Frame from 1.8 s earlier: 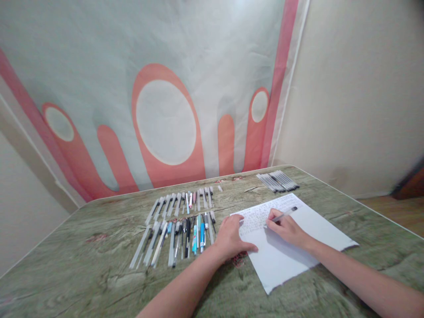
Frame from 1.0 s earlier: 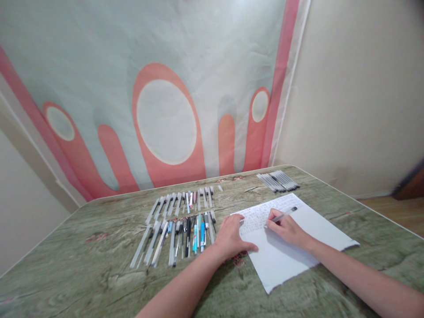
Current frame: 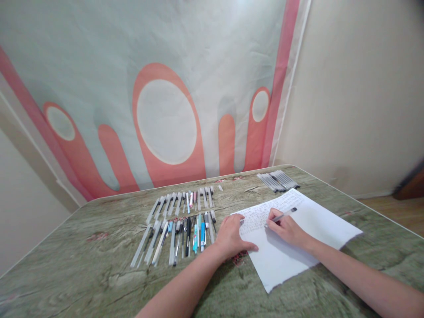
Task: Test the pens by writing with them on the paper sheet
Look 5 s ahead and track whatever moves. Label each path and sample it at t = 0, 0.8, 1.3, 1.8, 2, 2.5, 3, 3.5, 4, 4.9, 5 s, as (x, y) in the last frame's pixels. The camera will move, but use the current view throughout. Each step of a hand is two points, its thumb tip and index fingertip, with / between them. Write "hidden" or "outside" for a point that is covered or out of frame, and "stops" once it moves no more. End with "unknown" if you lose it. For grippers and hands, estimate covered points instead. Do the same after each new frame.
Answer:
translucent pen with black end: (282, 216) (283, 215) (301, 198) (264, 187) (245, 185) (231, 187) (229, 189) (230, 190) (224, 190) (231, 197) (231, 198)
left hand: (259, 253)/(246, 218) (259, 253)/(246, 219) (258, 254)/(246, 219) (259, 259)/(247, 222) (260, 261)/(248, 223) (260, 257)/(249, 226) (258, 253)/(249, 226) (221, 193)/(220, 190) (215, 193)/(213, 191) (223, 196)/(224, 199) (222, 195)/(224, 199)
right hand: (270, 222)/(272, 225) (270, 220)/(273, 224) (282, 199)/(283, 201) (254, 186)/(255, 191) (237, 185)/(238, 187) (225, 190)/(222, 185) (225, 191)/(221, 187) (225, 190)/(221, 186) (222, 190)/(218, 188) (224, 196)/(223, 192) (225, 196)/(223, 191)

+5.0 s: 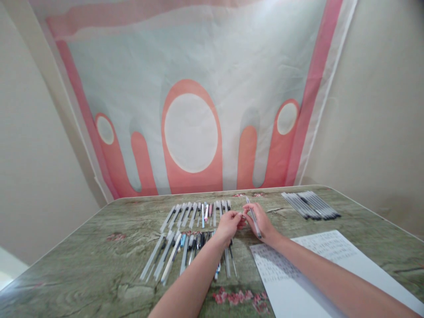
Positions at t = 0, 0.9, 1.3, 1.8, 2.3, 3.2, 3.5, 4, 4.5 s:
translucent pen with black end: (253, 218) (261, 207) (260, 208) (260, 209) (260, 209) (261, 213) (250, 217) stops
translucent pen cap: hidden (242, 209) (241, 210) (241, 210) (242, 210) (245, 211) (244, 211) (239, 217) (238, 216)
left hand: (243, 213)/(245, 218) (237, 210)/(239, 215) (237, 210)/(239, 214) (237, 210)/(239, 214) (237, 211)/(239, 214) (236, 215)/(234, 210) (232, 214)/(233, 213) (234, 212)/(232, 208) (233, 208)/(231, 206)
right hand: (246, 215)/(244, 209) (253, 206)/(247, 206) (250, 209)/(245, 209) (250, 208)/(245, 209) (250, 209)/(245, 211) (254, 206)/(249, 200) (246, 217)/(242, 207) (246, 219)/(242, 211) (245, 218)/(241, 214)

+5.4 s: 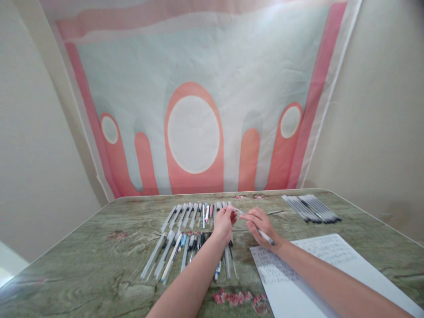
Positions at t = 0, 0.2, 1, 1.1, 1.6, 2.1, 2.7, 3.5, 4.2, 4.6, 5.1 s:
translucent pen with black end: (259, 231) (258, 231) (256, 230) (256, 230) (258, 233) (249, 222) (259, 206) (287, 204) (291, 210) stops
translucent pen cap: (236, 210) (236, 210) (239, 210) (239, 210) (241, 210) (231, 205) (252, 198) (283, 198) stops
left hand: (233, 207)/(234, 209) (235, 208)/(235, 209) (244, 212)/(238, 207) (245, 212)/(238, 208) (247, 213)/(240, 208) (239, 207)/(231, 204) (235, 207)/(228, 202) (228, 202)/(224, 199) (224, 208)/(223, 202) (225, 215)/(226, 213) (232, 218)/(229, 217)
right hand: (249, 224)/(241, 218) (247, 224)/(242, 219) (246, 222)/(245, 221) (246, 222)/(246, 221) (247, 225)/(247, 224) (245, 218)/(242, 214) (261, 209)/(262, 210) (292, 203)/(290, 204) (248, 221)/(248, 221) (236, 208)/(230, 205) (236, 214)/(226, 206)

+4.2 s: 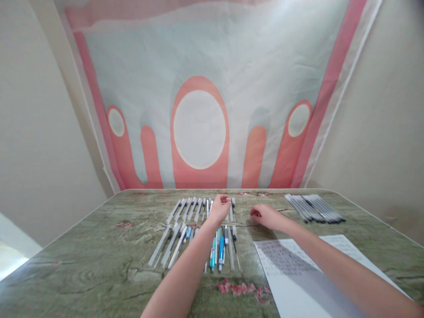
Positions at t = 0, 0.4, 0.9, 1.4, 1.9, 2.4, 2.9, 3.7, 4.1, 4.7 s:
translucent pen barrel: (231, 212) (231, 212) (230, 200) (237, 204) (239, 207) (239, 207) (239, 204) (230, 195) stops
thin black ink refill: (235, 214) (235, 214) hidden hidden hidden hidden hidden (243, 219) (249, 217) (252, 221)
left hand: (229, 203)/(228, 197) (230, 210)/(231, 208) (236, 213)/(234, 212) (239, 217)/(237, 217) (240, 218)/(238, 217) (237, 216)/(237, 215) (233, 211)/(234, 205) (231, 200)/(229, 195) stops
right hand: (252, 217)/(252, 217) (240, 204)/(235, 201) (240, 210)/(230, 202) (242, 209)/(236, 206) (245, 209)/(244, 211) (241, 211)/(241, 213) (239, 214)/(240, 217) (242, 216)/(243, 213) (248, 218)/(249, 213) (253, 222)/(251, 219)

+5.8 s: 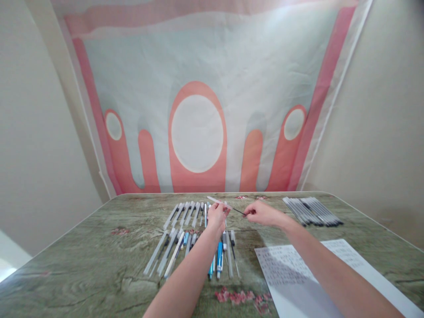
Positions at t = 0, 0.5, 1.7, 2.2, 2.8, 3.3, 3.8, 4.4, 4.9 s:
thin black ink refill: (242, 213) (244, 200) (235, 202) hidden hidden hidden hidden hidden hidden
right hand: (250, 218)/(246, 221) (250, 191)/(242, 195) (242, 205)/(242, 203) (240, 206)/(241, 204) (241, 206)/(239, 204) (241, 206)/(239, 204) (240, 205)/(239, 204) (241, 204)/(240, 204) (241, 204)/(242, 209)

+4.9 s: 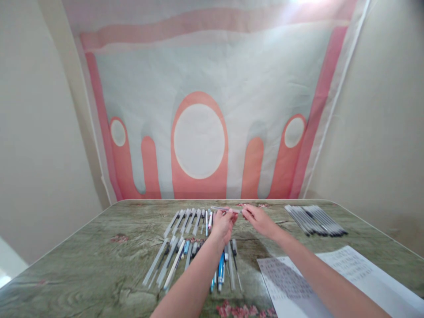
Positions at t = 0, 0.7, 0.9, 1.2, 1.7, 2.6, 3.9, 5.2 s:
translucent pen barrel: (227, 209) (228, 210) (229, 210) (229, 209) (230, 207) (273, 197) (330, 267) (336, 258)
white paper sheet with handwriting: (333, 284) (333, 284) (333, 284) (333, 284) (333, 284) (333, 284) (357, 302) (347, 301)
left hand: (233, 209)/(228, 208) (233, 210)/(229, 209) (234, 210)/(229, 209) (234, 210)/(229, 209) (235, 208)/(230, 207) outside/(297, 268) (307, 308)/(290, 254) (308, 312)/(286, 253)
right hand: (243, 212)/(244, 218) (244, 211)/(245, 217) (244, 211)/(246, 220) (244, 211)/(246, 218) (245, 208)/(246, 216) (261, 197)/(256, 195) (311, 267)/(316, 275) (313, 258)/(319, 266)

